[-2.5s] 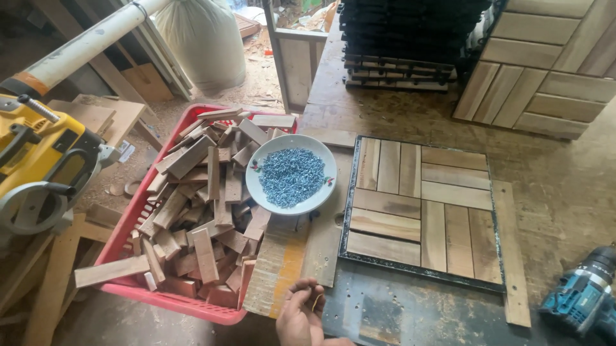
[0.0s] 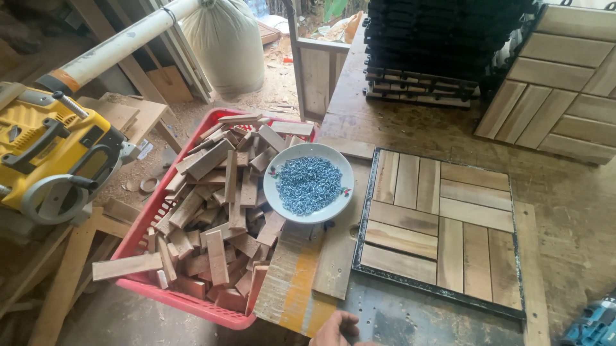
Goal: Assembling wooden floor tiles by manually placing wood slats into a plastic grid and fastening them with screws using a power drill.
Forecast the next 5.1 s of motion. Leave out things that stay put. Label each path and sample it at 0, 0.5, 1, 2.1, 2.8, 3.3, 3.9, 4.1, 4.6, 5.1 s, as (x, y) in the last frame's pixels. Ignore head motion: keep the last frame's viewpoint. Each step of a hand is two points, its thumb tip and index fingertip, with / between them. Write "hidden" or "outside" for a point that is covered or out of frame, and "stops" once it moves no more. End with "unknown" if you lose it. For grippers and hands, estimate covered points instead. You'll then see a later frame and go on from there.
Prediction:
left hand: (374, 345)/(359, 325) (357, 334)/(351, 331) (334, 308)/(347, 309) (347, 323)/(349, 321) (292, 318)/(290, 305) (302, 302)/(305, 293) (287, 245)/(282, 233) (296, 214)/(290, 202) (313, 197)/(313, 199) (326, 200)/(321, 188)

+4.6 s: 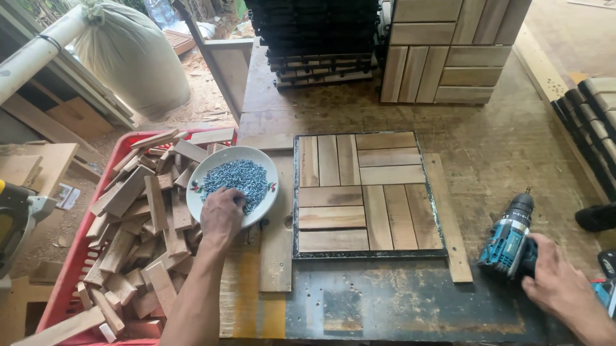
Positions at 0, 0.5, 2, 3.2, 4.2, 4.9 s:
black plastic grid: hidden hidden outside (368, 170) (373, 186) (364, 191)
left hand: (242, 196)/(244, 199) (254, 196)/(248, 186) outside (299, 199)/(290, 178) (319, 213)/(301, 180) (341, 234)/(307, 198)
right hand: (528, 280)/(531, 237) (504, 219)/(504, 195) outside (438, 253)/(435, 226) (466, 254)/(481, 228) (430, 238)/(431, 220)

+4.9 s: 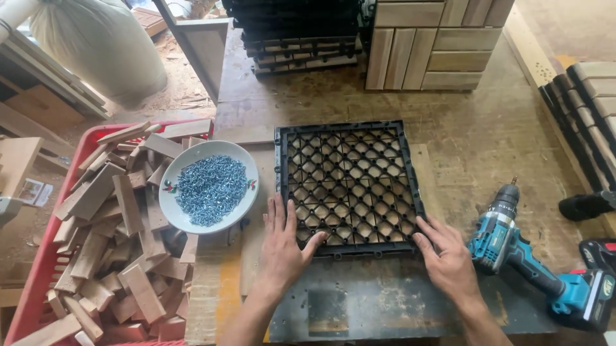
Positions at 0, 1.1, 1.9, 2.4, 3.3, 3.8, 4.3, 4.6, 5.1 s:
black plastic grid: (348, 188) (349, 184) (350, 186) (349, 184) (350, 185) (349, 176) (351, 176) (348, 177) (350, 171)
left hand: (325, 234)/(289, 197) (327, 186)/(298, 158) (327, 187)/(302, 160) (325, 185)/(301, 157) (332, 160)/(308, 140) (296, 153)/(284, 146) (283, 150)/(287, 156) (281, 142)/(283, 147) (283, 145)/(277, 142)
right hand: (416, 237)/(418, 217) (414, 226)/(412, 207) (413, 215)/(419, 194) (349, 149)/(356, 128) (289, 123)/(289, 122) (281, 127)/(286, 121) (281, 129)/(288, 124) stops

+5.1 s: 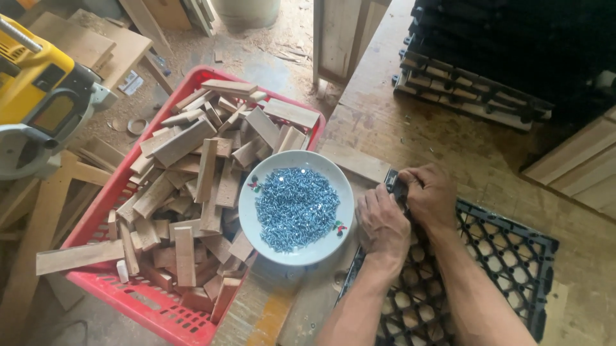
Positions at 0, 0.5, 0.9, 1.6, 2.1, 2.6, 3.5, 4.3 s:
black plastic grid: (457, 274) (465, 280) (452, 276) (452, 290) (453, 291) (450, 304) (444, 323) (446, 324)
left hand: (390, 197)/(384, 187) (385, 196)/(384, 188) (388, 196)/(382, 191) (476, 255)/(438, 202) (471, 261)/(440, 201) (460, 272)/(434, 211) (454, 299)/(436, 234) (421, 324)/(412, 270)
right hand: (399, 172)/(401, 171) (472, 98)/(490, 59) (476, 218)/(496, 187) (497, 251)/(517, 228) (486, 317)/(519, 292) outside/(487, 315) (467, 327)/(492, 293) (427, 345)/(449, 307)

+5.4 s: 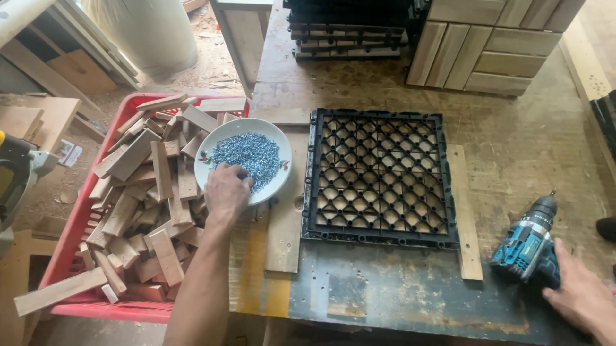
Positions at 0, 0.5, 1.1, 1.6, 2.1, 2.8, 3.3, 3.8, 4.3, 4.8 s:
blue cordless drill: (527, 248) (563, 255) (466, 288) (467, 294) (444, 229) (370, 182) (347, 189) (471, 213) (506, 258) (482, 272)
small metal screw: hidden hidden (324, 242) (329, 247) (338, 222) hidden hidden hidden hidden hidden
left hand: (255, 179)/(248, 175) (229, 169)/(234, 183) (317, 241)/(323, 234) (325, 246)/(332, 245) (318, 229)/(319, 202) (334, 233)/(335, 188) (333, 234)/(335, 188) (260, 174)/(250, 169) (262, 165)/(256, 163) (348, 216)/(358, 211)
right hand: (545, 291)/(561, 237) (539, 286)/(537, 288) (525, 264)/(526, 250) (463, 283)/(455, 254) (437, 259)/(435, 220) (383, 216)/(378, 197) (368, 209)/(343, 188) (447, 241)/(457, 213) (469, 269)/(481, 269) (449, 286)/(481, 260)

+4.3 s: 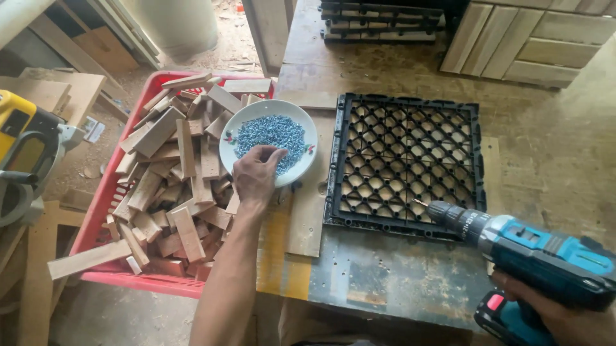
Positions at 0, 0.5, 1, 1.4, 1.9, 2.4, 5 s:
blue cordless drill: (539, 261) (512, 275) (518, 287) (511, 211) (467, 188) (436, 200) (572, 255)
small metal screw: hidden (383, 205) (389, 218) (396, 212) hidden hidden hidden
left hand: (285, 150)/(279, 149) (372, 207)/(382, 203) (382, 211)/(394, 215) (400, 229)/(385, 181) (399, 231)/(385, 182) (399, 232)/(385, 181) (412, 206)/(409, 197)
right hand: (495, 270)/(508, 271) (474, 285)/(510, 262) (573, 293)/(513, 286) (474, 231)/(486, 225) (437, 216)/(445, 187) (423, 229)/(424, 195) (529, 269)/(553, 238)

